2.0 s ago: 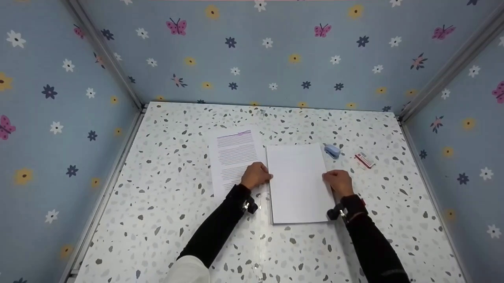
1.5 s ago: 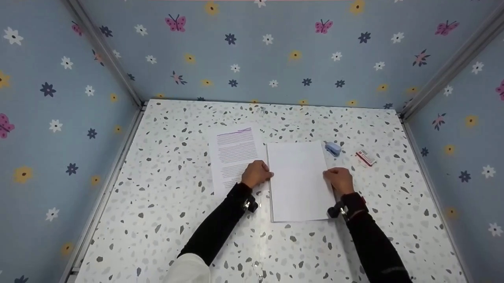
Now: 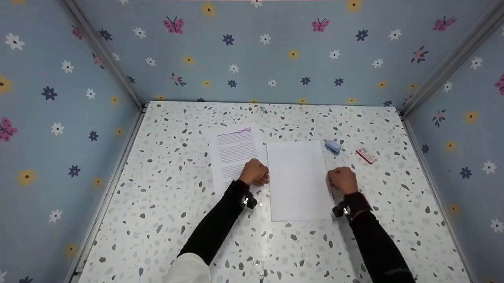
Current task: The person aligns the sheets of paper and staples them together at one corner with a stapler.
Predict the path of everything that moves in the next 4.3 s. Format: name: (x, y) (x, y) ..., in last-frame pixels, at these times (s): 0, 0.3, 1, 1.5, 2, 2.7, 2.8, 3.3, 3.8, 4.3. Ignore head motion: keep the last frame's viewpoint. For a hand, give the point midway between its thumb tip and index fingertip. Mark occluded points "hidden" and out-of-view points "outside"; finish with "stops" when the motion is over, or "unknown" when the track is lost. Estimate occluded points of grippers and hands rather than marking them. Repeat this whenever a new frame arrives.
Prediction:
printed paper with purple marking: (236, 160) (236, 160) (236, 160) (234, 161) (234, 161) (236, 161) (235, 161) (236, 162) (235, 155) (242, 146)
left hand: (261, 169) (262, 170) (243, 161) (233, 157) (205, 149) (202, 149) (202, 151) (201, 152) (200, 148) (207, 140)
right hand: (324, 172) (324, 172) (319, 164) (295, 158) (263, 150) (257, 154) (257, 155) (253, 157) (255, 152) (265, 142)

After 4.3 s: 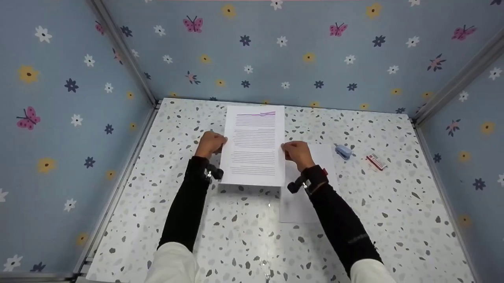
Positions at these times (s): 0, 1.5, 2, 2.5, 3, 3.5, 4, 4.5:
printed paper with purple marking: (254, 145) (309, 169) (311, 175) (312, 180) stops
left hand: (219, 138) (275, 160) (277, 166) (277, 171) stops
right hand: (277, 143) (331, 163) (332, 171) (333, 174) stops

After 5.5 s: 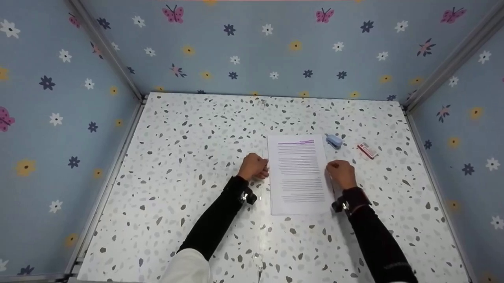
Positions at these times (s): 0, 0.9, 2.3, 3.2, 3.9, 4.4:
printed paper with purple marking: (299, 174) (299, 174) (301, 174) (298, 171) (280, 168) (274, 168)
left hand: (262, 160) (261, 160) (262, 161) (262, 159) (257, 146) (250, 144)
right hand: (323, 162) (323, 161) (322, 160) (318, 161) (303, 157) (292, 155)

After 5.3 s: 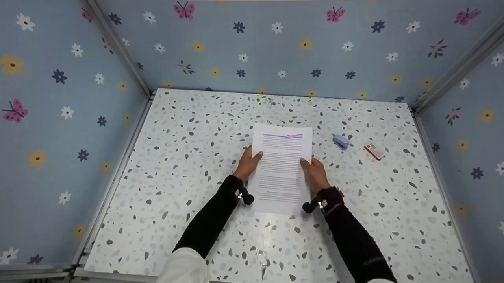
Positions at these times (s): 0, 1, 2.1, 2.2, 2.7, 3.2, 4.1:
printed paper with purple marking: (281, 169) (282, 175) (279, 180) (279, 180) (279, 180) (279, 176) (278, 163)
left hand: (256, 144) (254, 129) (255, 134) (255, 135) (254, 135) (247, 131) (255, 140)
right hand: (294, 156) (295, 159) (300, 135) (300, 136) (301, 133) (298, 149) (295, 141)

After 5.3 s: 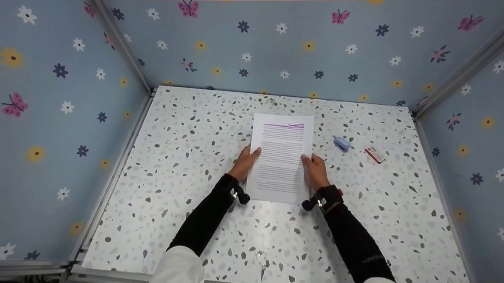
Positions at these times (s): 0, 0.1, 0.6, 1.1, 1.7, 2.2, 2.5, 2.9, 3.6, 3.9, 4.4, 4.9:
printed paper with purple marking: (280, 158) (280, 158) (275, 154) (276, 157) (277, 170) (277, 170) (276, 170) (275, 171) (272, 178) stops
left hand: (255, 141) (255, 143) (251, 139) (249, 138) (253, 126) (264, 127) (271, 126) (273, 128) (270, 135) stops
right hand: (295, 152) (295, 152) (290, 155) (292, 160) (295, 171) (292, 172) (292, 172) (292, 174) (337, 136) (334, 132) stops

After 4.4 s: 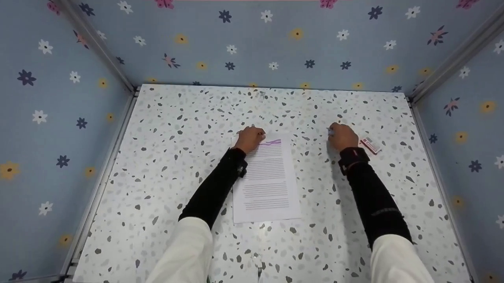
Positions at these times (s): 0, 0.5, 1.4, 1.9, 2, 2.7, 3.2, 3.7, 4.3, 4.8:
printed paper with purple marking: (265, 176) (266, 176) (266, 176) (266, 176) (266, 176) (266, 176) (266, 176) (266, 176) (267, 184) (267, 187)
small blue stapler: (332, 132) (331, 131) (323, 149) (321, 150) (321, 150) (322, 150) (322, 150) (320, 150) (311, 149) (305, 154)
right hand: (325, 130) (325, 127) (320, 138) (319, 139) (320, 138) (322, 131) (316, 149) (314, 149) (305, 148) (299, 152)

